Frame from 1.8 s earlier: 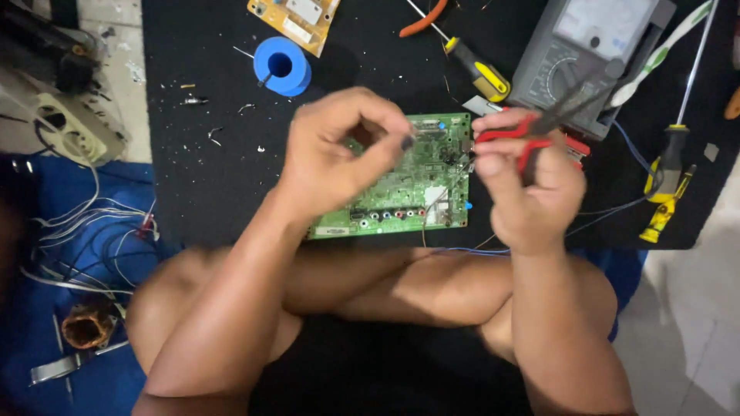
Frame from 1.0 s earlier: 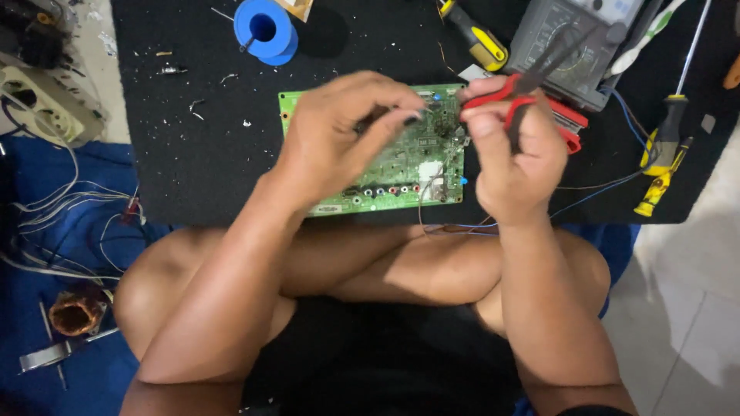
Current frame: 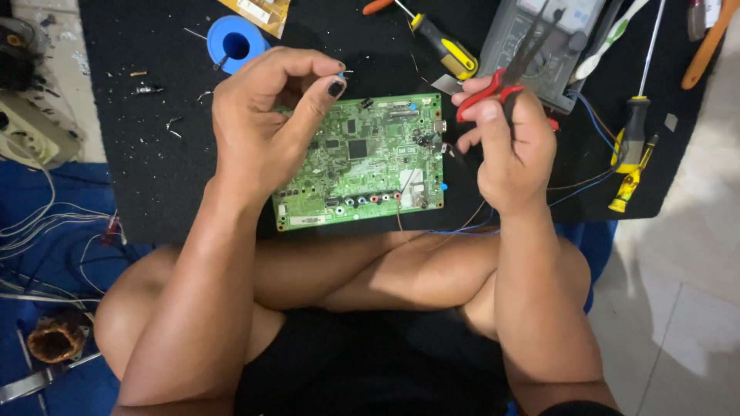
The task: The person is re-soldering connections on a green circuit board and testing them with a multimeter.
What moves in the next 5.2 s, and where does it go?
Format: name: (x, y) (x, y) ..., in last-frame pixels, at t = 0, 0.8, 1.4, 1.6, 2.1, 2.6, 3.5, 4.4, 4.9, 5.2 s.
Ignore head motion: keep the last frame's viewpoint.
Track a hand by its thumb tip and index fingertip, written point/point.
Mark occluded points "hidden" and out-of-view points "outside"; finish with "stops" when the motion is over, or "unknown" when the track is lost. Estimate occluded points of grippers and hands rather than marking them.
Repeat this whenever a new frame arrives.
red-handled needle-nose pliers: (510, 79) (507, 107) (521, 151) (662, 220) outside (579, 326) (453, 262) (520, 112) (500, 110) (451, 134)
green circuit board: (361, 162) (361, 162) (361, 162) (361, 162) (361, 162) (391, 176) (375, 211) (387, 137) (339, 120) (339, 120)
small blue component with wire leads: (342, 75) (341, 74) (326, 97) (317, 121) (330, 128) hidden hidden hidden (362, 112) (393, 151)
red multimeter probe: hidden (490, 199) (545, 191) (566, 188) (590, 229) stops
black multimeter probe: (458, 156) (471, 162) hidden hidden hidden hidden hidden hidden (544, 237) (544, 237)
left hand: (335, 84)/(334, 70) (334, 83)/(333, 70) (312, 113)/(312, 101) (304, 133)/(302, 124) (314, 137)/(319, 131) (331, 123)/(334, 119) (335, 131)/(343, 122) (327, 149)/(329, 141) (349, 117)/(354, 106) (374, 145)/(383, 144)
right hand: (486, 105)/(473, 103) (461, 164)/(494, 158) (482, 202)/(512, 200) (577, 241)/(628, 204) (676, 319)/(692, 328) (546, 342)/(545, 338) (424, 288)/(429, 276) (481, 130)/(479, 125) (449, 127)/(445, 125) (397, 150)/(401, 146)

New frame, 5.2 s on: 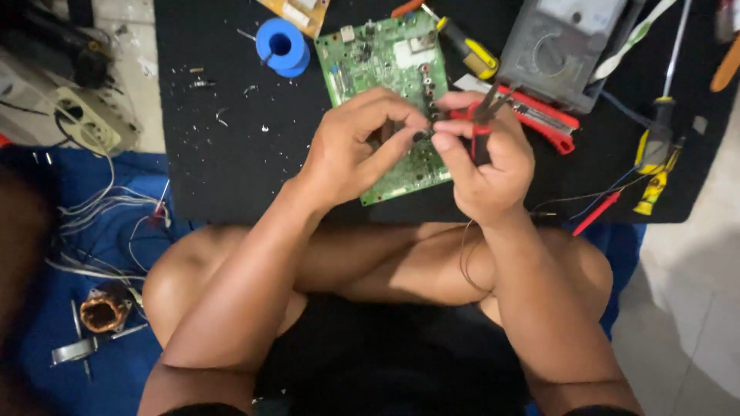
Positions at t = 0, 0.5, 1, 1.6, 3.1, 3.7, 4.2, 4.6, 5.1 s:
red-handled needle-nose pliers: (482, 114) (484, 99) (518, 84) (513, 85) (500, 86) (499, 86) (488, 100) (482, 113) (474, 116)
small blue component with wire leads: (429, 131) (437, 136) (389, 86) (346, 63) (301, 41) (311, 45) (361, 81) (393, 110) (395, 108)
left hand: (412, 126)/(421, 124) (428, 126)/(438, 122) (382, 87)/(385, 76) (341, 76)/(337, 62) (298, 59)/(286, 43) (309, 61)/(301, 49) (361, 85)/(360, 76) (383, 111)/(388, 102) (387, 110)/(389, 101)
right hand: (432, 130)/(436, 126) (448, 125)/(445, 138) (503, 120)/(469, 115) (503, 114)/(466, 116) (497, 110)/(459, 123) (497, 109)/(461, 121) (481, 115)/(449, 125) (475, 117)/(449, 127) (465, 120)/(444, 130)

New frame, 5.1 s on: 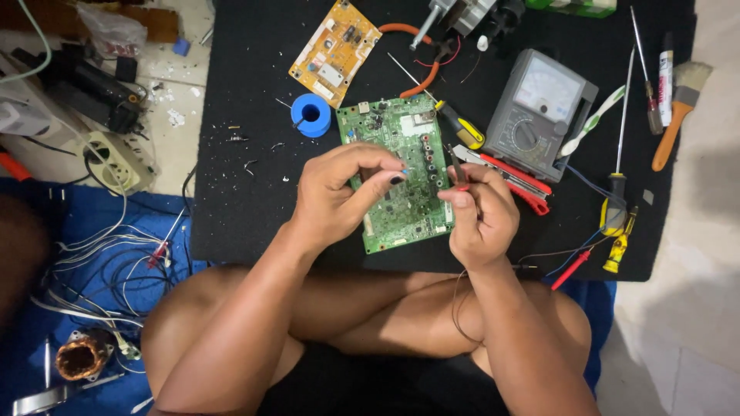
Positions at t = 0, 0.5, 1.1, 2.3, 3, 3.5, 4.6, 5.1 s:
red-handled needle-nose pliers: (460, 181) (457, 181) (465, 166) (570, 170) stops
small blue component with wire leads: (404, 172) (403, 171) (379, 171) (350, 193) (345, 216) (413, 309) hidden (439, 227)
red utility knife: (510, 178) (510, 178) (510, 178) (510, 170) (542, 213) (585, 275) (540, 248) (510, 267)
left hand: (397, 174)/(400, 167) (395, 171)/(398, 164) (370, 175)/(370, 166) (336, 196)/(352, 190) (335, 219)/(342, 213) (399, 311)/(413, 307) (436, 208)/(434, 195) (439, 237)/(432, 216)
right hand: (457, 184)/(439, 191) (452, 188)/(438, 197) (487, 196)/(486, 199) (511, 196)/(544, 177) (529, 236)/(553, 225) (580, 305)/(595, 284) (523, 245)/(523, 233) (494, 252)/(494, 242)

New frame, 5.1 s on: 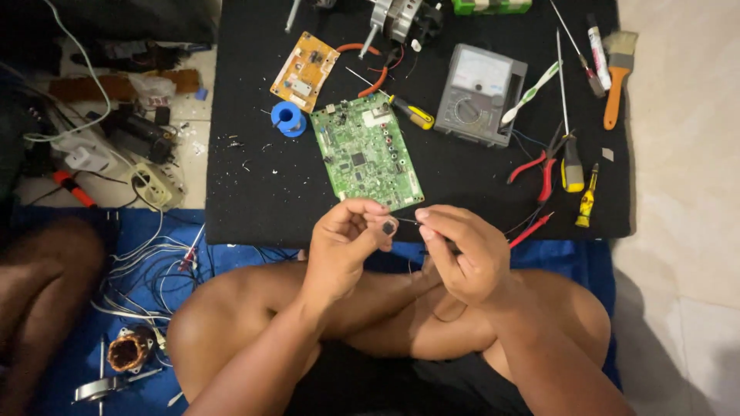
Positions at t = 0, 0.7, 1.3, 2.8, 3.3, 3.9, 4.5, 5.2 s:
red utility knife: (445, 239) (412, 228) (450, 232) (413, 238) (443, 246) (409, 239) stops
left hand: (393, 228)/(383, 210) (394, 233)/(376, 212) (389, 236)/(378, 216) (391, 237)/(390, 223) (388, 237)/(388, 222) (388, 238)/(390, 225) (385, 238)/(388, 225) (389, 235)/(395, 224)
right hand: (422, 226)/(419, 216) (421, 233)/(412, 220) (431, 222)/(429, 208) (420, 236)/(411, 232) (422, 227)/(416, 223) (418, 236)/(410, 230) stops

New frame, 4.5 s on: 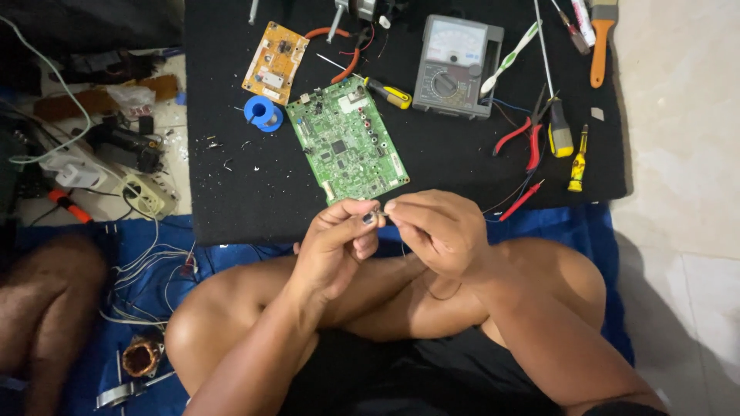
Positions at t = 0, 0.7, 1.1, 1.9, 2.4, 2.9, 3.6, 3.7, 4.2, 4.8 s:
red utility knife: (388, 214) (389, 212) (390, 212) (423, 216) (391, 209) (390, 208) (392, 206) (427, 213) (425, 217) (424, 219)
right hand: (398, 213)/(388, 208) (396, 207)/(388, 205) (398, 207)/(389, 206) (404, 199)/(397, 200) (402, 203)/(392, 202) (401, 204)/(391, 205) (402, 200)/(394, 199) (407, 197)/(399, 195) (397, 210)/(393, 205) (399, 210)/(392, 209)

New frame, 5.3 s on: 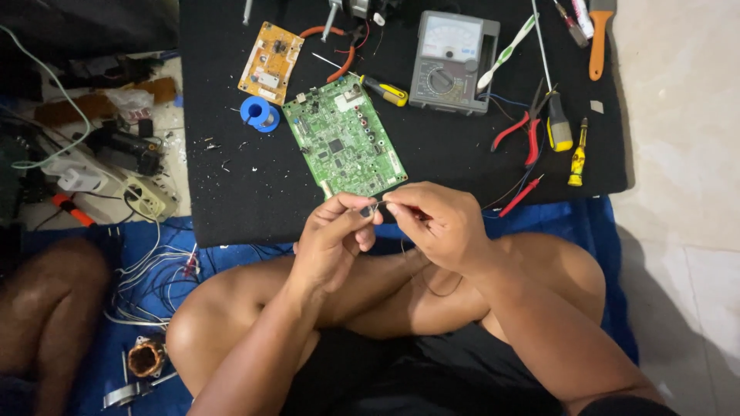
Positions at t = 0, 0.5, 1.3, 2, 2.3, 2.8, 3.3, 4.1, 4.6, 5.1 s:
red utility knife: (417, 213) (417, 210) (417, 210) (419, 211) (419, 211) (419, 212) (429, 204) (418, 211) (437, 212) (430, 213)
left hand: (366, 212)/(369, 201) (364, 211)/(366, 198) (368, 212)/(369, 202) (369, 212)/(370, 204) (370, 212)/(371, 203) (370, 213)/(371, 204) (370, 212)/(365, 195) (373, 211)/(352, 196) (372, 212)/(354, 198) (369, 207)/(348, 194)
right hand: (396, 200)/(386, 201) (387, 203)/(387, 200) (389, 202)/(387, 202) (387, 206)/(386, 208) (388, 203)/(388, 205) (391, 204)/(390, 208) (403, 191)/(402, 193) (396, 191)/(395, 202) (393, 192)/(394, 202) (389, 194)/(388, 206)

